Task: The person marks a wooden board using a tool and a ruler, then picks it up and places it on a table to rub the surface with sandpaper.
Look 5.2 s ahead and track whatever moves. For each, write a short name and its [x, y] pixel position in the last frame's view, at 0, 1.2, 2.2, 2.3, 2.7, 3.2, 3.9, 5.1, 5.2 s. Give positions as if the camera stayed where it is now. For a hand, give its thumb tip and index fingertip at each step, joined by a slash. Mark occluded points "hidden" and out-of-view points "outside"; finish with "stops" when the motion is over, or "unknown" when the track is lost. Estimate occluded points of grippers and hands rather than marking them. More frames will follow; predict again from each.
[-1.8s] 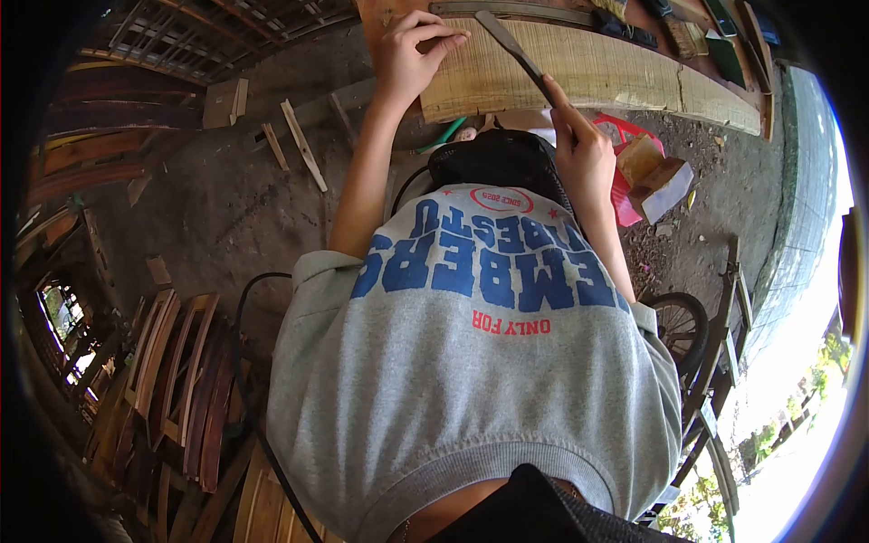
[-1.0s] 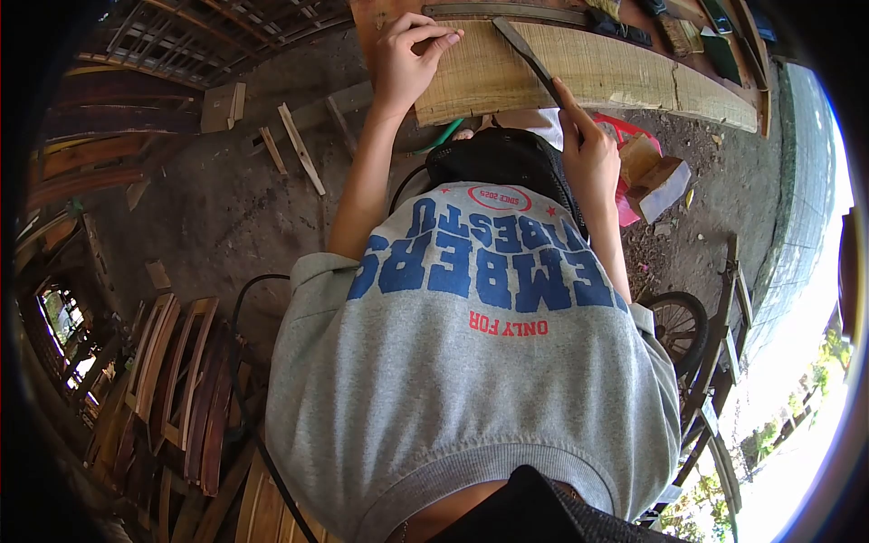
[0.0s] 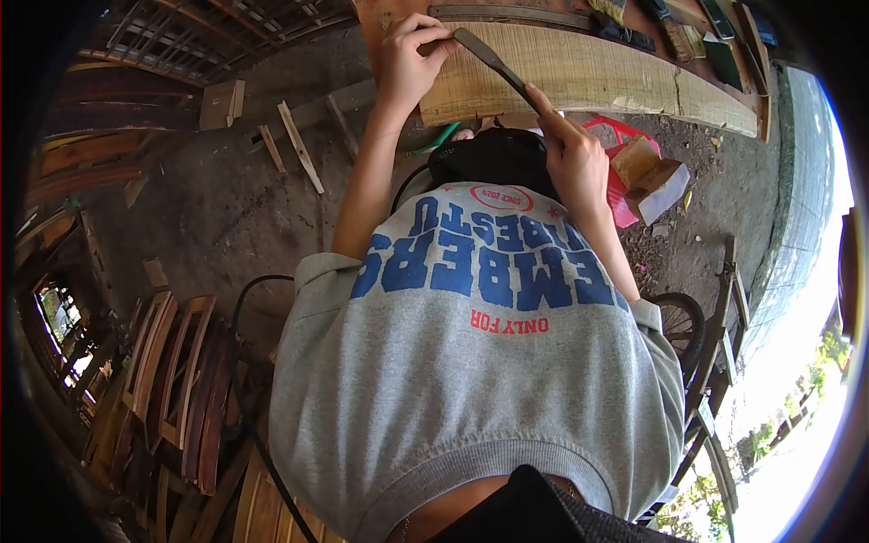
flat metal chisel-like tool: [511, 77] [517, 76] [584, 70] [584, 68] [584, 67] [582, 65] [518, 2] outside outside
tapered wooden board with a crack: [584, 72] [584, 72] [584, 72] [584, 72] [584, 72] [584, 72] [584, 72] [594, 82] [592, 91]
left hand: [462, 41]/[453, 32] [460, 41]/[455, 32] [421, 11]/[422, 8] [411, 10]/[411, 7] [414, 14]/[414, 9] [415, 10]/[415, 3] [359, 64]/[364, 53] [435, 104]/[442, 126] [423, 105]/[436, 114]
right hand: [548, 125]/[535, 86] [552, 126]/[540, 86] [598, 119]/[598, 86] [599, 118]/[599, 86] [598, 117]/[600, 86] [600, 115]/[602, 83] [564, 13]/outside [662, 103]/[649, 112] [660, 114]/[646, 123]

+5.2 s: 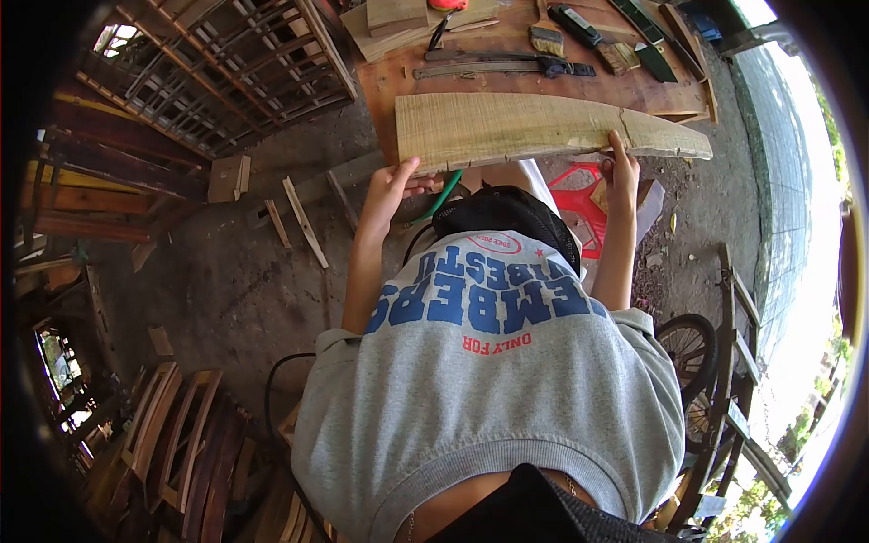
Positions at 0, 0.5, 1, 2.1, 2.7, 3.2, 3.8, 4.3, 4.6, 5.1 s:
tapered wooden board with a crack: [550, 125] [551, 169] [624, 287] [567, 255] [545, 204] stops
wide rectangular wooden board: hidden [522, 200] [522, 200] [522, 200] [522, 200] [487, 201] [499, 202] [543, 241] [565, 297] [594, 352]
left hand: [412, 156]/[424, 166] [392, 181]/[400, 169] [577, 281]/[572, 265] [557, 255]/[552, 243] [537, 187]/[537, 185] [475, 228]/[468, 228] [488, 221]/[483, 220] [495, 281]/[501, 273] [495, 337]/[503, 330] [508, 363]/[505, 373]
right hand: [613, 131]/[604, 144] [604, 183]/[591, 190] [645, 309]/[636, 313] [569, 340]/[562, 341] [565, 296]/[562, 297] [565, 278]/[563, 278] [551, 293]/[548, 293] [558, 275]/[546, 275] [588, 277]/[570, 276] [618, 291]/[607, 288]

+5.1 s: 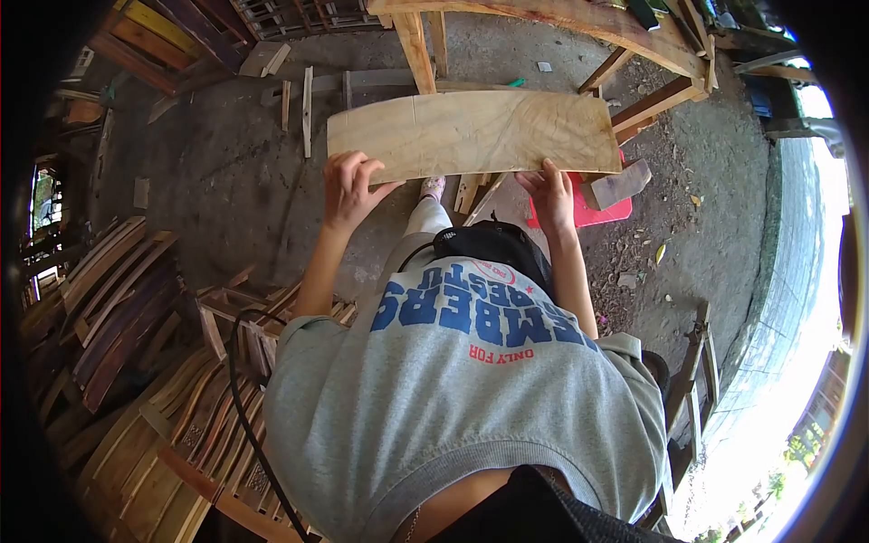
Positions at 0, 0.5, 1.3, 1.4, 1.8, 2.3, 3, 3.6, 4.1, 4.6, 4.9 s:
wide rectangular wooden board: [475, 133] [517, 52] outside outside outside outside outside outside outside outside outside
blue-green sandpaper piece: [642, 14] [642, 14] [642, 14] [642, 14] [642, 14] [642, 14] [591, 18] [599, 23] [504, 16] [494, 15] [581, 20]
left hand: [395, 183]/[381, 166] [346, 63]/[361, 66] outside outside [471, 14]/outside [578, 30]/[575, 5] [514, 17]/[514, 3] [470, 20]/outside stops
right hand: [546, 162]/[536, 161] [595, 118]/[588, 117] [545, 37]/[539, 40] [542, 32]/[532, 39] [582, 42]/[579, 55] [648, 12]/[663, 6] [597, 24]/[601, 1] [580, 26]/[589, 12] [501, 22]/[497, 9] [485, 19]/[486, 3] [546, 18]/[558, 6]

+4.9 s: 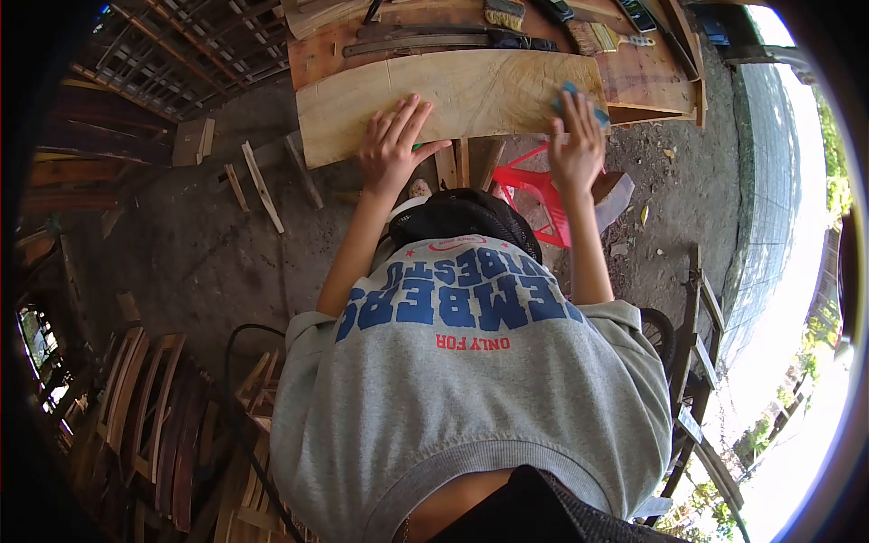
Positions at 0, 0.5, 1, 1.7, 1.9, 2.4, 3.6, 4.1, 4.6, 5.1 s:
blue-green sandpaper piece: [581, 107] [547, 96] [507, 92] [584, 77] [533, 73] [501, 70] [590, 74] [593, 81] [593, 92] [582, 95]
right hand: [541, 119]/[553, 93] [509, 112]/[526, 85] [474, 113]/[488, 85] [560, 76]/[571, 61] [499, 83]/[515, 62] [471, 83]/[484, 59] [550, 73]/[563, 57] [557, 82]/[573, 65] [552, 91]/[566, 72] [549, 102]/[562, 83]

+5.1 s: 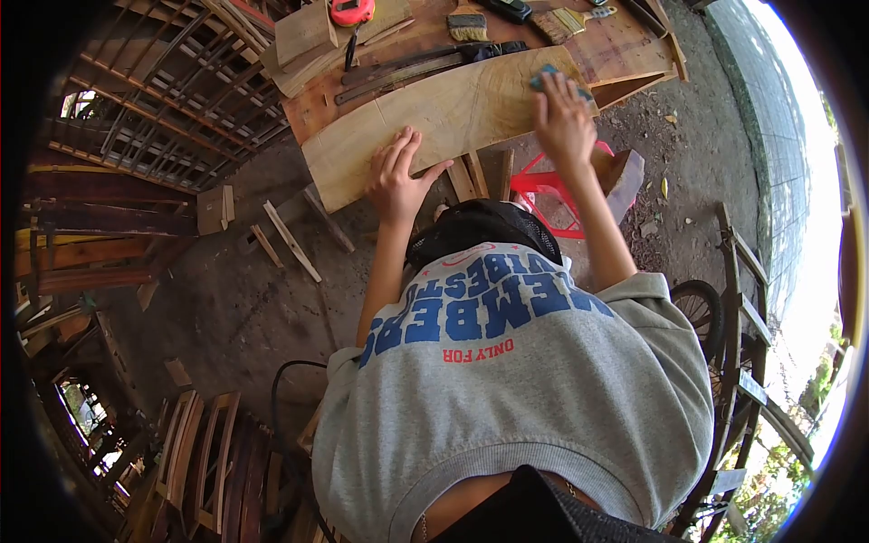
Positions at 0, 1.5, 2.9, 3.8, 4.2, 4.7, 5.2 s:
blue-green sandpaper piece: [559, 84] [502, 128] [546, 81] [555, 85] [488, 93] [477, 82] [480, 78]
right hand: [530, 99]/[537, 78] [501, 145]/[493, 133] [531, 112]/[519, 82] [560, 120]/[538, 88] [504, 130]/[478, 98] [492, 114]/[467, 86] [489, 113]/[464, 88]

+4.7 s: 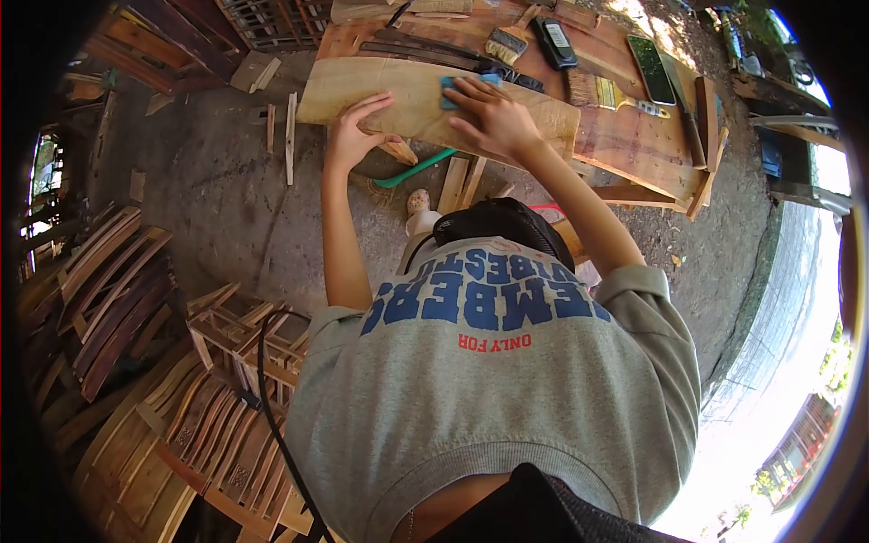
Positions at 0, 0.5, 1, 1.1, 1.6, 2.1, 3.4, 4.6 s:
wide rectangular wooden board: [439, 106] [431, 103] [420, 101] [417, 101] [416, 96] [420, 98] [428, 105] [426, 105]
blue-green sandpaper piece: [468, 91] [472, 89] [478, 92] [420, 79] [456, 81] [454, 89] [320, 76] [452, 113]
left hand: [399, 138]/[391, 100] [398, 139]/[390, 100] [399, 138]/[390, 100] [397, 137]/[385, 98] [454, 112]/[438, 82] [491, 123]/[471, 83] [361, 56]/[332, 55] [481, 128]/[458, 96]
right hand: [460, 123]/[460, 90] [458, 121]/[456, 90] [461, 121]/[456, 92] [411, 110]/[405, 82] [459, 91]/[450, 66] [508, 90]/[507, 69] [513, 104]/[505, 100] [514, 102]/[506, 99]

